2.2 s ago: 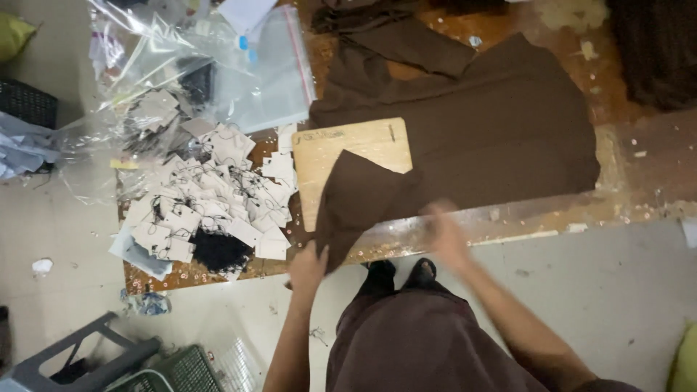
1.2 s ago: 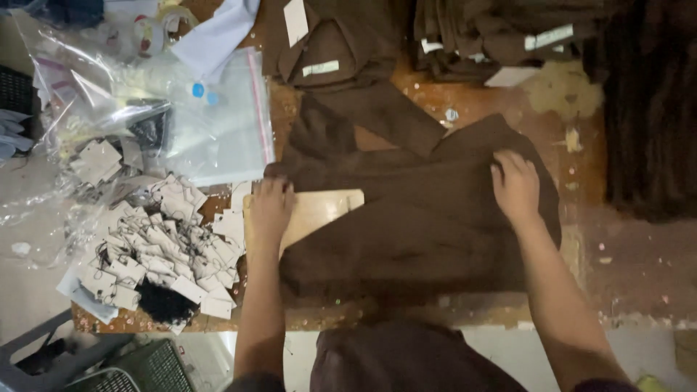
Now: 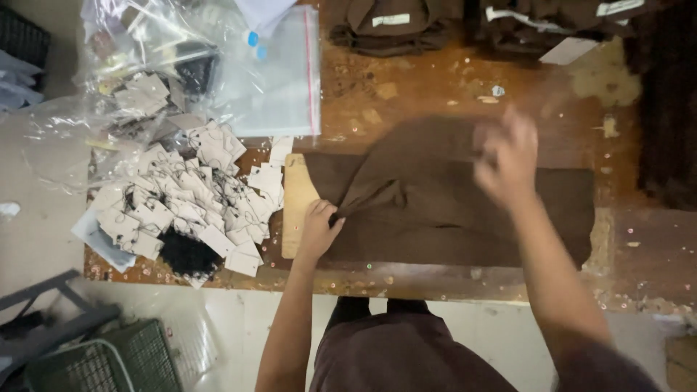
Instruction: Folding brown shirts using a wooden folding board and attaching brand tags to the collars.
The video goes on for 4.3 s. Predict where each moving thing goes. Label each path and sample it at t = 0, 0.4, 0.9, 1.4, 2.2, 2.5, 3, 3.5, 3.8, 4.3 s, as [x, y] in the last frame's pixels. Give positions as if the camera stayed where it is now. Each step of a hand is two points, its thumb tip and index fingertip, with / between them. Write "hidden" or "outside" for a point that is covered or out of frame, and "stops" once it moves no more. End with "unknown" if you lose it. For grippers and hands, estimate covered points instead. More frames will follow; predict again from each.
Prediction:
brown shirt: [441, 207] [421, 229] [436, 225] [455, 218] [415, 217] [416, 219] [366, 227] [348, 209] [371, 219] [395, 224]
wooden folding board: [300, 205] [300, 205] [300, 205] [300, 205] [300, 205] [300, 205] [300, 205] [296, 205] [425, 245] [436, 278]
left hand: [343, 219]/[337, 214] [361, 226]/[370, 232] [335, 244]/[327, 226] [431, 227]/[420, 212] [485, 252]/[473, 249] [488, 263]/[477, 259] [350, 256]/[341, 268] [304, 252]/[300, 261] [356, 303]/[356, 307] [391, 283]/[388, 281]
right hand: [481, 155]/[489, 149] [449, 233]/[437, 247] [351, 183]/[361, 162] [602, 203]/[614, 188] [529, 187]/[518, 178] [543, 234]/[523, 227] [324, 216]/[320, 211] [349, 177]/[352, 157] [399, 173]/[400, 171] [473, 234]/[473, 231]

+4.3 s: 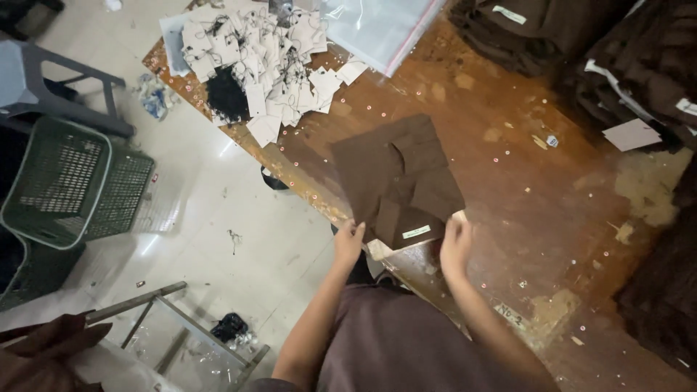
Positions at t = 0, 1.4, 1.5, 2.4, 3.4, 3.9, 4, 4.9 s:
brown shirt: [397, 180] [387, 131] [387, 131] [387, 131] [402, 132] [398, 149] [396, 149] [402, 146]
wooden folding board: [397, 249] [545, 246] stops
white brand tag: hidden [327, 72] [331, 71] [361, 161] [426, 221] [428, 235] [423, 238] hidden
left hand: [361, 223]/[359, 223] [329, 74]/[316, 62] [331, 71]/[317, 56] [361, 151]/[366, 146] [400, 191]/[401, 181] [397, 204]/[397, 204] [395, 204]/[396, 204] [393, 170]/[397, 173]
right hand: [453, 221]/[455, 223] [363, 136]/[389, 123] [367, 134]/[391, 121] [370, 161]/[380, 133] [421, 227]/[428, 221] [401, 218]/[399, 216] [401, 211]/[399, 209] [402, 234]/[398, 230]

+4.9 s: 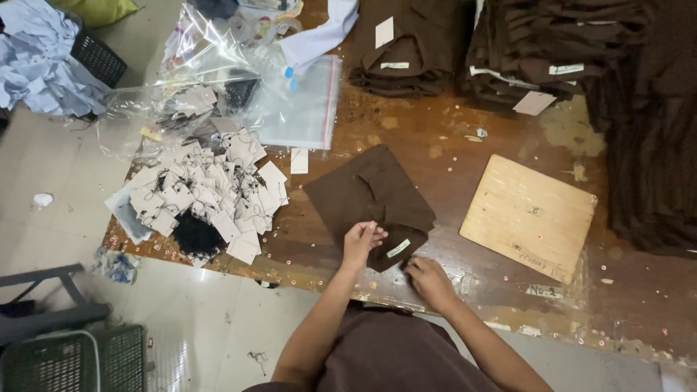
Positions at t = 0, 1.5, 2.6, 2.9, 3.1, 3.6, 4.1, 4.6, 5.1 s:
brown shirt: [368, 201] [371, 198] [376, 121] [412, 15] [406, 32] stops
white brand tag: hidden [401, 270] [397, 137] [421, 23] stops
left hand: [373, 225]/[377, 225] [403, 248]/[402, 234] [368, 117]/[341, 123] [375, 0]/outside [355, 33]/[347, 31] [418, 279]/[431, 264] outside outside outside
right hand: [411, 274]/[406, 272] [405, 249]/[399, 246] [391, 89]/[414, 97] outside [443, 44]/[456, 35] [417, 265]/[422, 247] outside outside outside

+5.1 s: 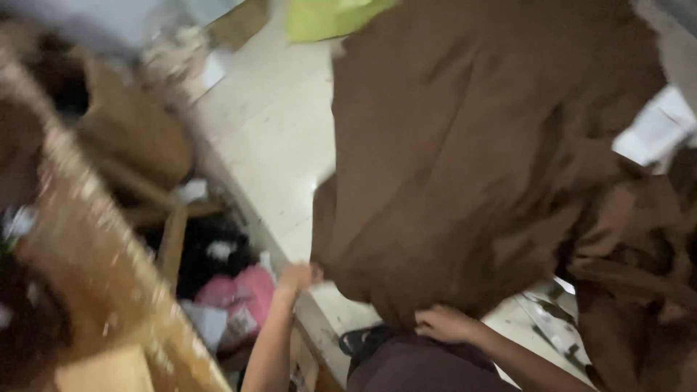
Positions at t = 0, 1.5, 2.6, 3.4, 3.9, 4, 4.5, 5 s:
wooden folding board: [103, 373] [103, 373] [103, 373] outside outside outside outside outside
brown shirt: [468, 152] outside outside outside outside outside outside outside
left hand: [324, 273]/[316, 273] outside outside outside outside outside outside outside
right hand: [418, 331]/[424, 331] outside outside/[96, 381] outside outside outside outside outside

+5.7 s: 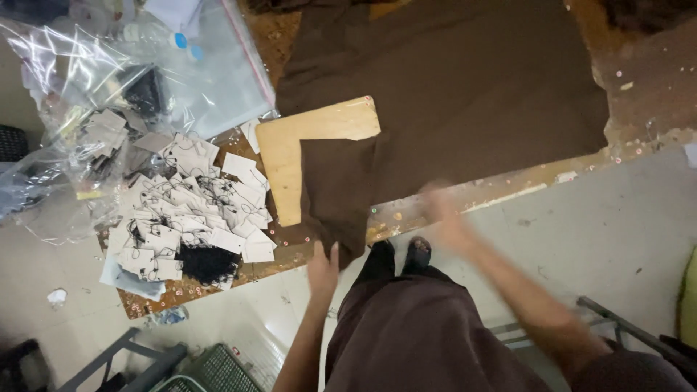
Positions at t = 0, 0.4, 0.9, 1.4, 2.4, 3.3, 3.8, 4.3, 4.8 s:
brown shirt: [441, 103] [442, 100] [446, 82] [443, 76] [438, 148] [444, 142] [438, 131] [440, 144] [424, 146]
left hand: [336, 245]/[326, 246] [360, 181]/[361, 173] [309, 126]/[306, 135] [321, 46]/[313, 44] [324, 182]/[329, 187] [340, 193]/[322, 175] [595, 152]/[578, 125] [576, 155]/[561, 145] [548, 168]/[506, 174]
right hand: [425, 205]/[440, 176] [451, 52]/[447, 13] [541, 49]/[535, 37] outside [472, 201]/[447, 214] [337, 103]/[343, 82] [614, 69]/[615, 46] [552, 65]/[547, 51] [542, 113]/[525, 117]

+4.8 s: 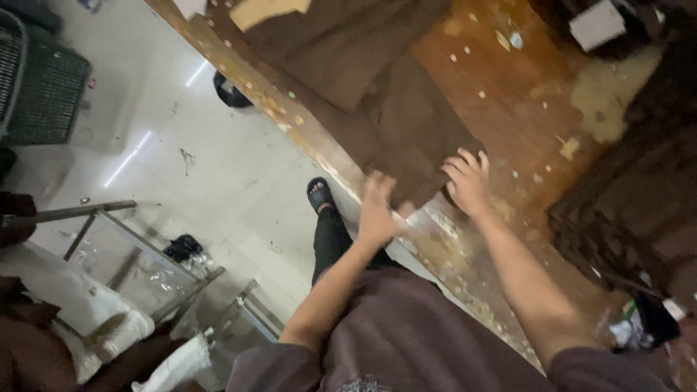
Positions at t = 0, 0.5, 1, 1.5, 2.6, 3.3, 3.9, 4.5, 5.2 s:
wooden folding board: [267, 10] [267, 10] outside [360, 138] [469, 137] stops
brown shirt: [376, 98] [324, 46] [319, 28] [333, 67] [340, 18] outside outside outside [336, 21]
white brand tag: hidden outside outside outside outside outside outside [401, 149] [380, 159]
left hand: [404, 200]/[384, 173] [260, 20]/[258, 44] [239, 10]/[230, 18] [291, 120]/[291, 116] outside outside outside [327, 64]/[330, 51] [327, 91]/[329, 89]
right hand: [451, 179]/[441, 166] outside outside [371, 71]/[365, 62] [350, 38]/[370, 12] outside [289, 16]/outside [366, 103]/[372, 98] [338, 111]/[334, 111]

